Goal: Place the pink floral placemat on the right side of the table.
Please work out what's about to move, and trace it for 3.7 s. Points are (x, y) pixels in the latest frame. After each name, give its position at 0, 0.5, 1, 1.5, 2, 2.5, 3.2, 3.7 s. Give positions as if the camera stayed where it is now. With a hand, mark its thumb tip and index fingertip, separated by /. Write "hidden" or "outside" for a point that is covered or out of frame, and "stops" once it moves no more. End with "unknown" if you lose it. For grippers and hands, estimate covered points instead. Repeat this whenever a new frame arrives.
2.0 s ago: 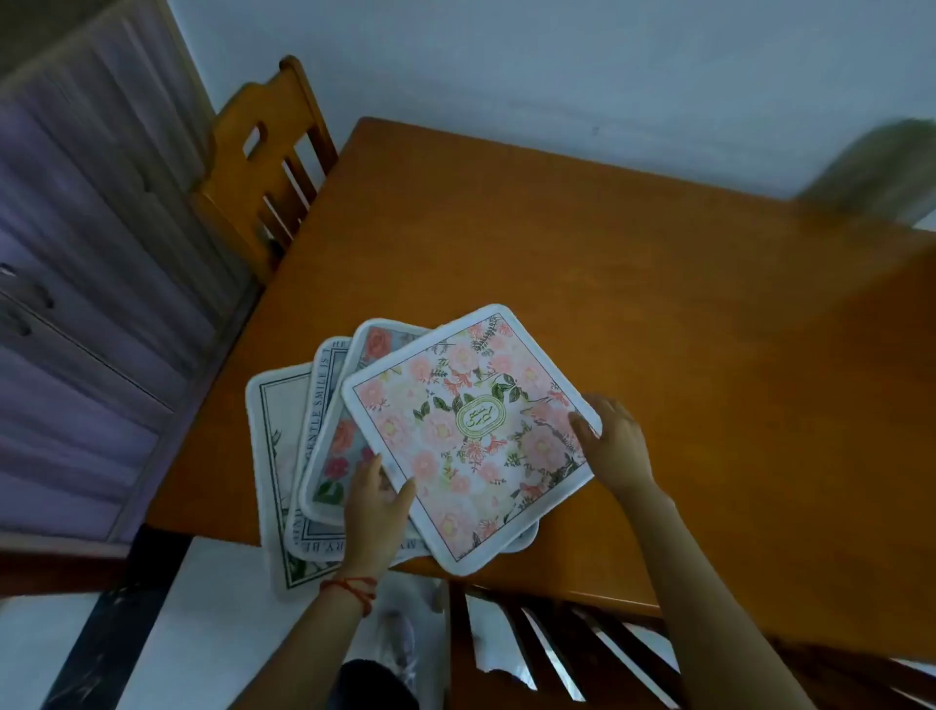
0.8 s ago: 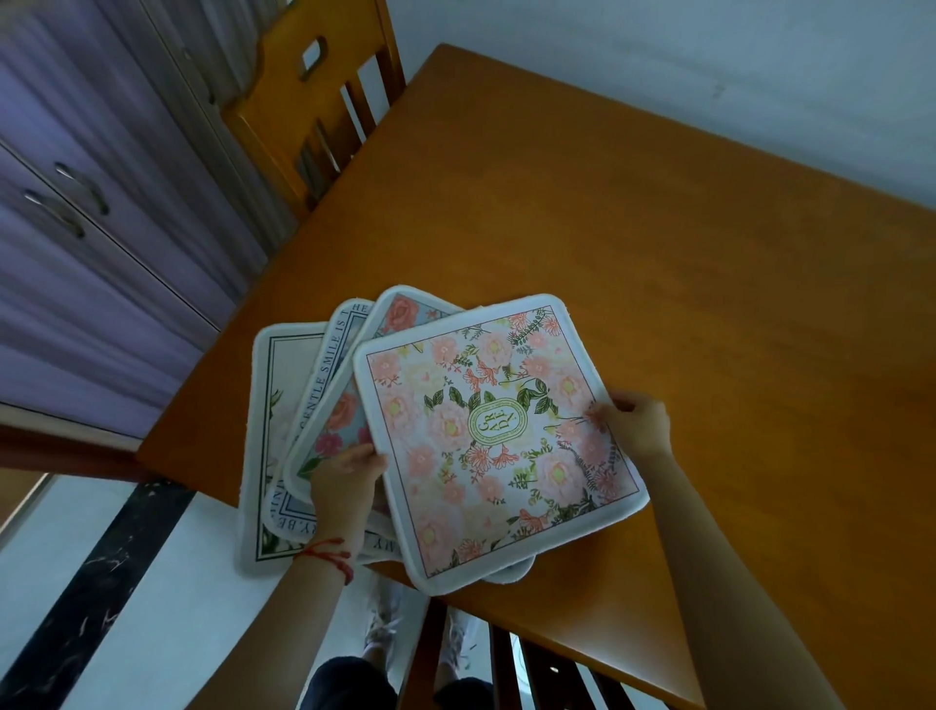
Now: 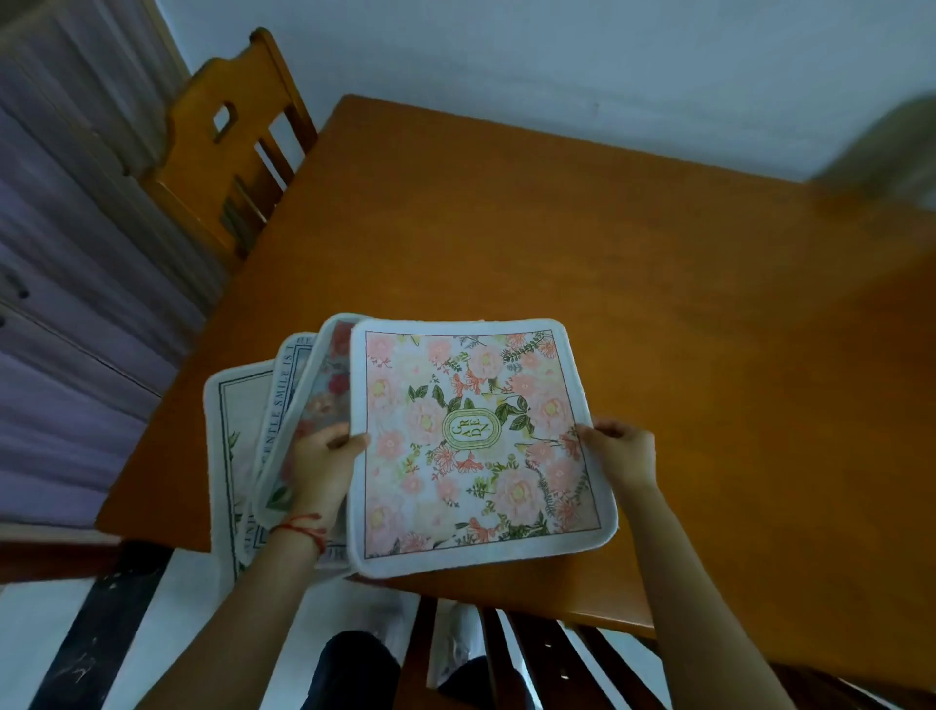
pink floral placemat: (474, 439) (533, 452) (641, 548) outside outside outside outside outside
left hand: (368, 434)/(371, 431) (432, 396)/(434, 382) (550, 428)/(555, 411) (711, 631)/(725, 593) outside outside outside outside
right hand: (577, 426)/(578, 430) (655, 500)/(657, 505) (803, 701)/(798, 695) outside outside outside outside outside

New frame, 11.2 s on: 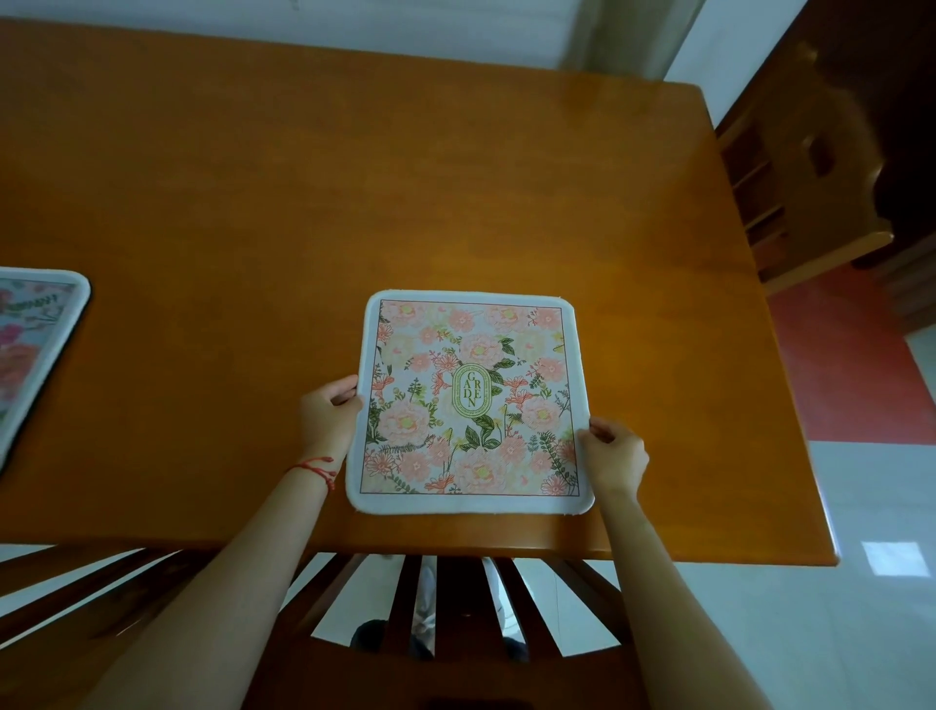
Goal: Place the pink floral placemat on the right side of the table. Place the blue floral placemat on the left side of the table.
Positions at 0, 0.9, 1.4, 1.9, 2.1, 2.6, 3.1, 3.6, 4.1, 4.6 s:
pink floral placemat: (471, 394) (475, 393) (478, 369) stops
left hand: (361, 397)/(362, 376) (371, 416)/(364, 393) (290, 472)/(258, 435) (65, 688)/(4, 666) outside outside outside outside outside outside
right hand: (589, 430)/(587, 417) (545, 420)/(553, 403) (419, 440)/(426, 411) (209, 579)/(218, 524) (76, 698)/(99, 615) outside outside outside outside outside

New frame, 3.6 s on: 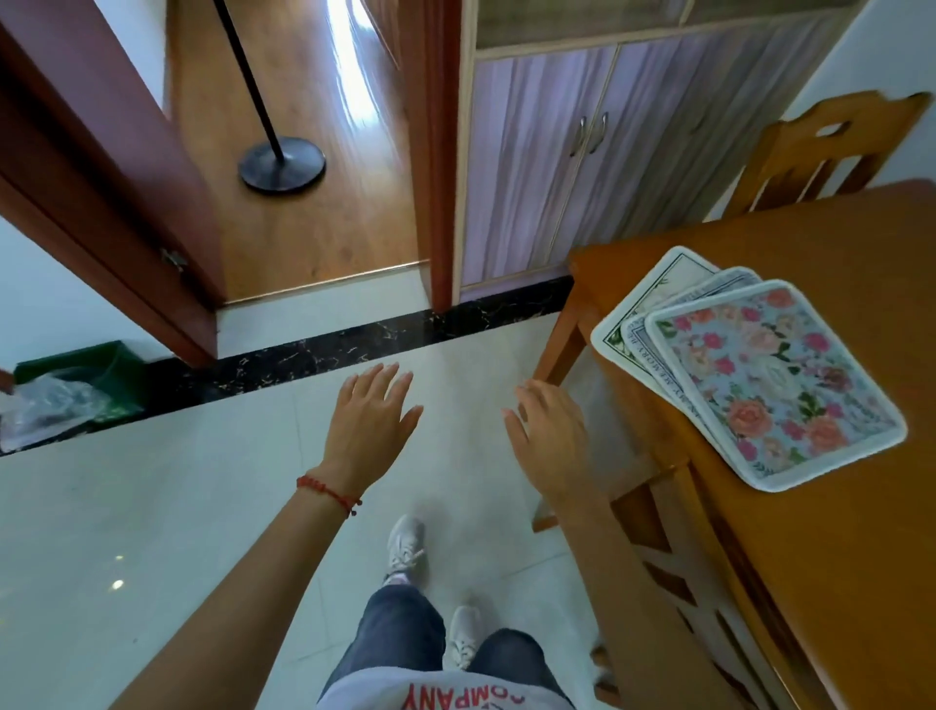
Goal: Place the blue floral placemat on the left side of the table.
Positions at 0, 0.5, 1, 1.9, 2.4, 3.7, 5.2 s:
light blue placemat with pink roses: (775, 379) (775, 379) (775, 379) (775, 379) (760, 382) (740, 338) (558, 301)
left hand: (412, 417)/(400, 384) (478, 311)/(480, 284) (620, 295)/(619, 280) (730, 308)/(735, 300) (732, 307)/(727, 300) (695, 261)/(700, 260) (525, 220)/(537, 219)
right hand: (510, 404)/(519, 403) (565, 318)/(576, 326) (697, 337)/(719, 338) (807, 408)/(829, 414) (821, 435)/(848, 449) (827, 393)/(826, 398) (606, 353)/(615, 360)

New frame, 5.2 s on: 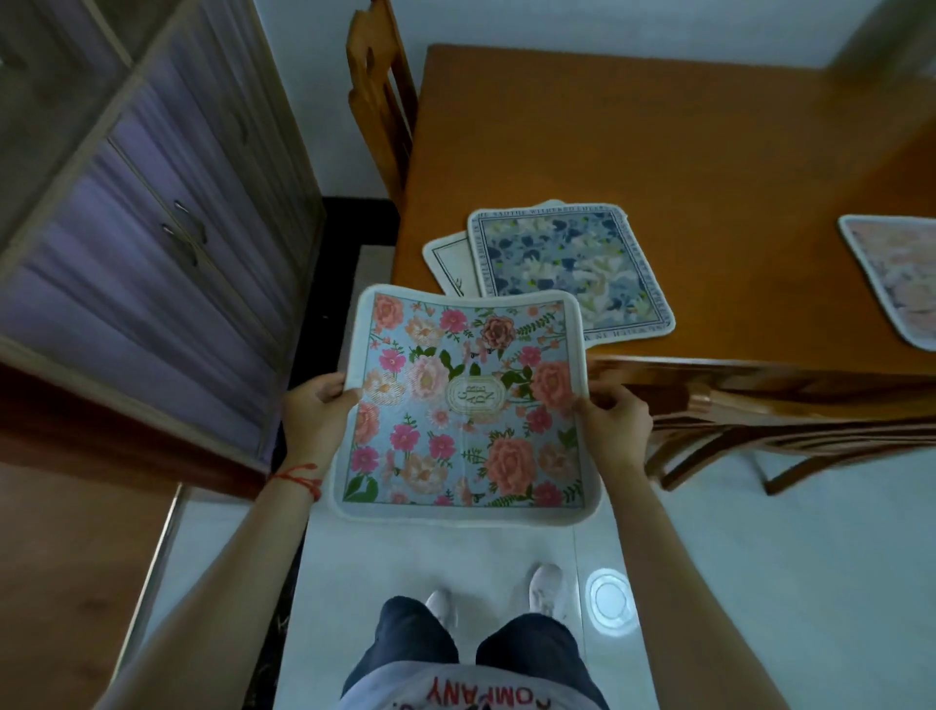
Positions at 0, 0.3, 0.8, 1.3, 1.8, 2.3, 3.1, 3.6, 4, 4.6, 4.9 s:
light blue placemat with pink roses: (471, 401) (487, 467) (609, 621) outside outside outside outside outside outside outside outside
left hand: (362, 391)/(363, 375) (373, 448)/(376, 430) (501, 564)/(497, 542) (678, 644)/(685, 635) (804, 700)/(807, 683) outside outside outside outside outside outside
right hand: (580, 394)/(582, 387) (599, 482)/(595, 471) (736, 684)/(732, 669) outside outside outside outside outside outside outside outside

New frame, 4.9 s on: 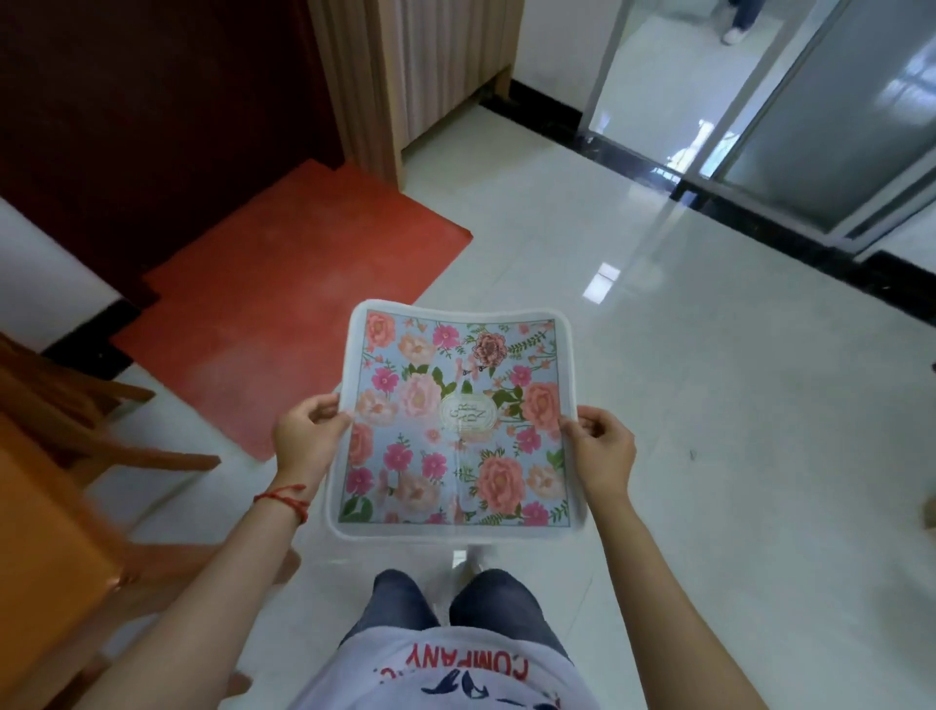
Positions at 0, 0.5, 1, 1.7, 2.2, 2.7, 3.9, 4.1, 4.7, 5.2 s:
light blue placemat with pink roses: (464, 417) (368, 306) (263, 264) (93, 147) outside outside outside outside outside outside
left hand: (349, 415)/(339, 398) (273, 353)/(256, 346) (161, 319)/(149, 313) outside outside outside outside outside outside outside
right hand: (566, 418)/(569, 413) (450, 267)/(448, 263) (334, 212)/(331, 207) (177, 102)/(173, 97) (32, 20)/(26, 16) outside outside outside outside outside

